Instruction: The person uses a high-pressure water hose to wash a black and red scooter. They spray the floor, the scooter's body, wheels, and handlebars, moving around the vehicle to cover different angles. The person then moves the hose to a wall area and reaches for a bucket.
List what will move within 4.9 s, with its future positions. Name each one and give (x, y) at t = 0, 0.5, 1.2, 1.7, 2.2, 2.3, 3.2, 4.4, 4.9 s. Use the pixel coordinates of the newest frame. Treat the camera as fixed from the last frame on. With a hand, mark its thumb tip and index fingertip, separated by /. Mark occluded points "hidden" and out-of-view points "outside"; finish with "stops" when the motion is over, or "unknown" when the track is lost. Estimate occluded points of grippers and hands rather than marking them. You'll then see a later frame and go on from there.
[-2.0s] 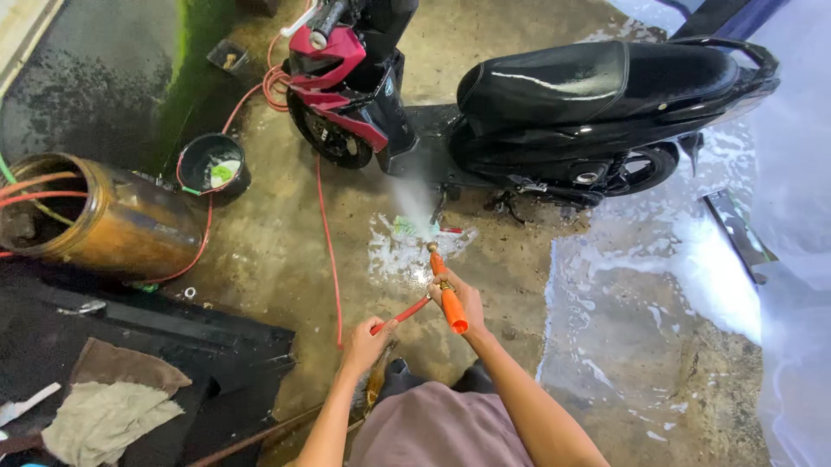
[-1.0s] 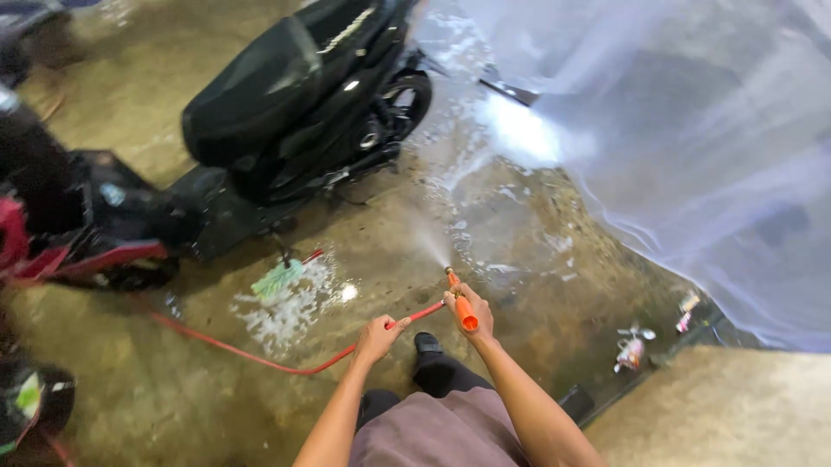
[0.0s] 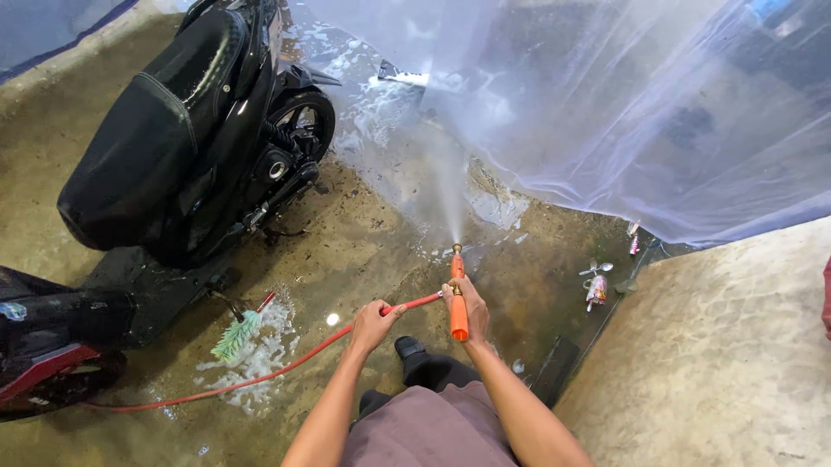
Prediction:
orange spray gun: (458, 294) (453, 296) (433, 293) (439, 285) (444, 283) (445, 282) (420, 281) (437, 320) (448, 327)
red hose: (378, 314) (374, 314) (359, 325) (372, 337) (373, 330) (374, 327) (351, 316) (371, 301) (388, 299)
left hand: (405, 309)/(389, 320) (400, 310)/(385, 321) (386, 317)/(371, 332) (396, 324)/(384, 342) (399, 320)/(383, 334) (399, 318)/(383, 333) (374, 309)/(359, 323) (390, 307)/(375, 311) (406, 311)/(389, 309)
right hand: (445, 288)/(447, 286) (441, 288)/(443, 285) (422, 290)/(423, 288) (426, 287)/(427, 284) (431, 287)/(433, 281) (433, 286)/(434, 280) (408, 281)/(410, 274) (428, 309)/(431, 314) (438, 318)/(446, 319)

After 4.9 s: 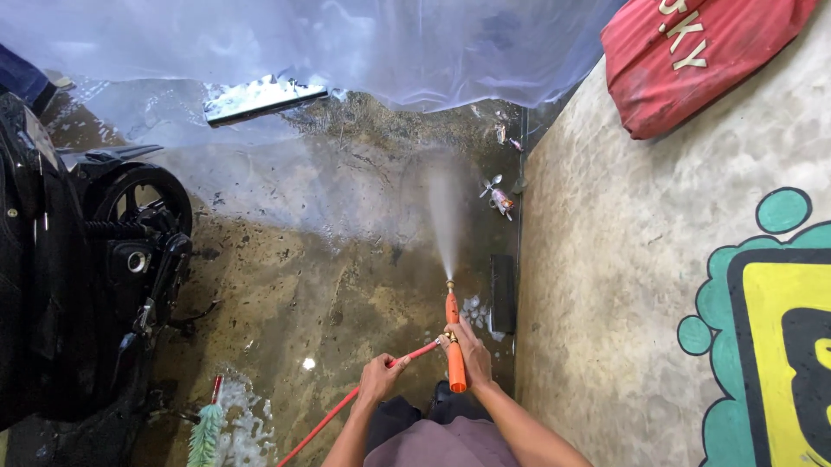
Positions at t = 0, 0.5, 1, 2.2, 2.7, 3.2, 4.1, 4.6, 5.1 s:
orange spray gun: (453, 337) (455, 335) (441, 328) (384, 339) (391, 331) (390, 332) (377, 321) (365, 305) (364, 290)
red hose: (383, 367) (383, 359) (376, 361) (357, 416) (359, 407) (355, 404) (343, 395) (350, 383) (352, 367)
left hand: (407, 360)/(392, 373) (407, 353)/(394, 362) (398, 353)/(386, 364) (369, 392)/(367, 412) (371, 382)/(370, 402) (368, 380)/(366, 397) (357, 370)/(355, 389) (360, 357)/(362, 375) (359, 344)/(362, 362)
right hand: (440, 339)/(446, 333) (441, 336)/(450, 329) (429, 333)/(436, 323) (378, 354)/(376, 342) (384, 344)/(381, 331) (381, 341)/(382, 330) (368, 334)/(368, 321) (359, 319)/(358, 309) (359, 302)/(358, 295)

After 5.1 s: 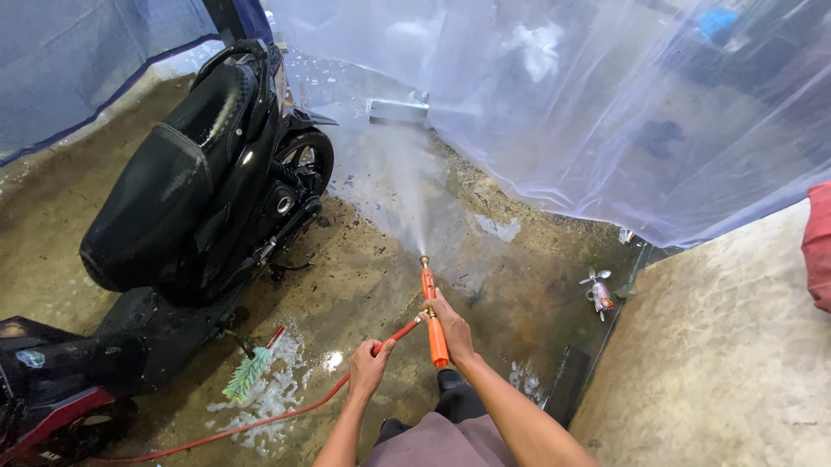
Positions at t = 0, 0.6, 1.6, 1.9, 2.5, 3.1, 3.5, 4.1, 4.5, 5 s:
orange spray gun: (432, 311) (429, 299) (420, 272) (396, 300) (394, 323) (385, 310) (347, 312) (295, 387) (290, 420) (290, 378)
red hose: (371, 353) (373, 340) (387, 376) (367, 423) (335, 432) (325, 416) (317, 443) outside outside outside
left hand: (391, 342)/(382, 357) (392, 330)/(382, 343) (400, 361)/(398, 364) (382, 398)/(378, 414) (352, 407)/(347, 425) (342, 393)/(338, 417) (334, 411)/(330, 433) outside outside outside
right hand: (420, 316)/(424, 309) (419, 304)/(423, 296) (404, 278)/(405, 277) (382, 305)/(380, 309) (380, 326)/(378, 326) (372, 316)/(374, 322) (333, 320)/(336, 325) (278, 404)/(290, 405) (273, 441)/(281, 442) (275, 393)/(279, 396)

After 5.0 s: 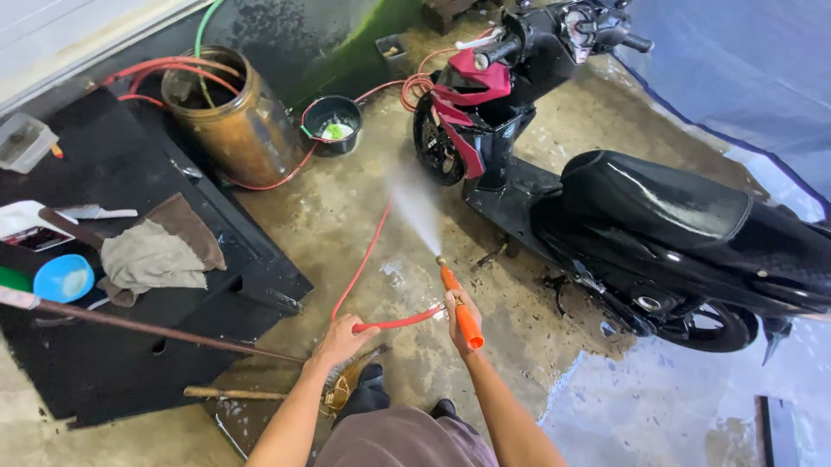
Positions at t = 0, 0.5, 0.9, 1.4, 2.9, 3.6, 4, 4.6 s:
orange spray gun: (460, 304) (491, 297) (508, 278) (528, 266) (634, 347) (599, 351) (573, 325) (568, 276)
red hose: (349, 330) (375, 307) (392, 291) (406, 281) (500, 294) (481, 306) (457, 310) (433, 282)
left hand: (378, 330)/(360, 334) (406, 313)/(386, 315) (419, 298)/(402, 298) (434, 284)/(417, 286) (525, 312)/(503, 305) (508, 322)/(483, 318) (486, 319)/(463, 319) (465, 289)/(443, 290)
right hand: (446, 294)/(443, 297) (481, 285)/(479, 286) (494, 267)/(492, 267) (515, 253)/(512, 257) (632, 328)/(630, 324) (591, 338)/(589, 335) (561, 312)/(557, 312) (555, 262)/(548, 267)

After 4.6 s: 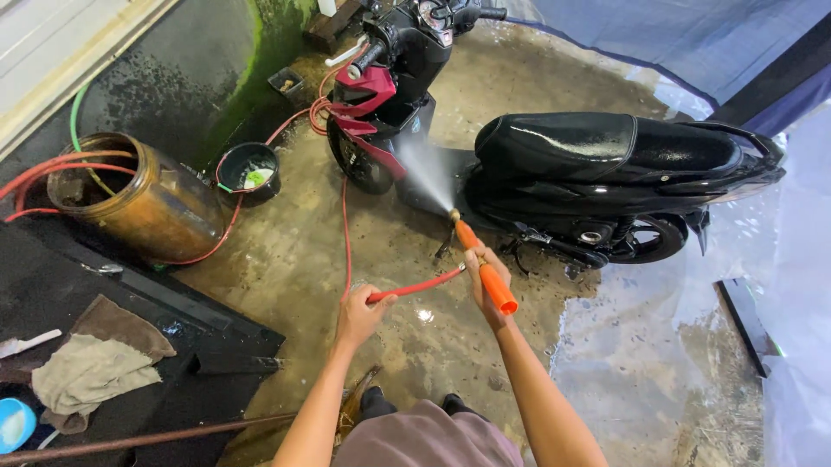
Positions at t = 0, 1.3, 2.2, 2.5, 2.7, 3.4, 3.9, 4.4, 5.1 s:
orange spray gun: (482, 261) (551, 151) (500, 164) (501, 162) (490, 171) (501, 185) (516, 197) (475, 203) (436, 213)
red hose: (365, 301) (414, 242) (387, 263) (383, 260) (384, 276) (383, 271) (391, 271) (371, 292) (352, 306)
left hand: (398, 299)/(379, 305) (444, 234)/(437, 240) (419, 258)/(411, 262) (414, 253)/(407, 257) (421, 270)/(414, 275) (415, 263)/(409, 269) (423, 267)/(416, 271) (401, 286)/(395, 291) (377, 295)/(376, 300)
right hand: (466, 250)/(462, 257) (533, 142)/(526, 134) (479, 155)/(473, 149) (478, 153)/(474, 146) (468, 164)/(462, 160) (481, 174)/(480, 165) (496, 181)/(495, 173) (459, 199)/(456, 189) (419, 208)/(415, 199)

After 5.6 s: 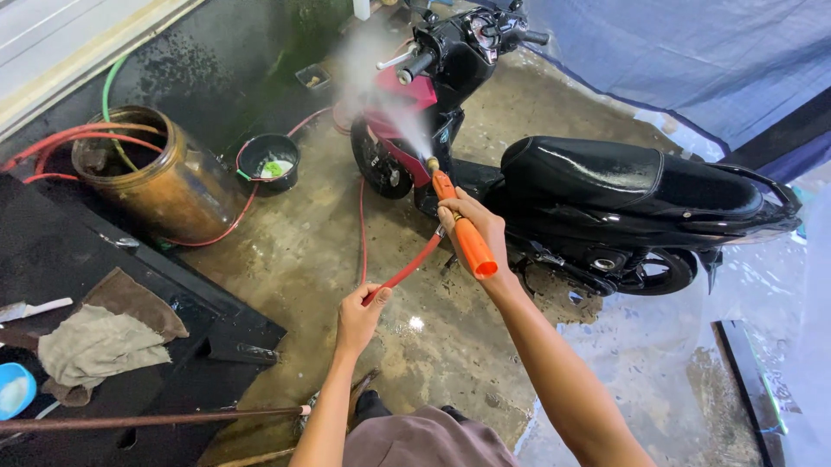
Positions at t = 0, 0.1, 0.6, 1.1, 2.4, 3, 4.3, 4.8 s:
orange spray gun: (458, 218) (459, 219) (480, 238) (550, 287) (556, 316) (497, 267) (471, 249) (476, 243)
red hose: (364, 301) (364, 302) (374, 308) (420, 309) (429, 335) (383, 317) (368, 311) (367, 307)
left hand: (390, 290)/(387, 297) (390, 292)/(387, 297) (400, 300)/(395, 305) (448, 310)/(438, 313) (460, 336)/(449, 341) (415, 310)/(405, 315) (400, 304)/(392, 309) (398, 299)/(391, 304)
right hand: (441, 211)/(439, 203) (440, 211)/(438, 203) (459, 233)/(458, 226) (531, 272)/(532, 264) (538, 300)/(535, 295) (482, 254)/(474, 247) (454, 239)/(445, 231) (458, 229)/(449, 222)

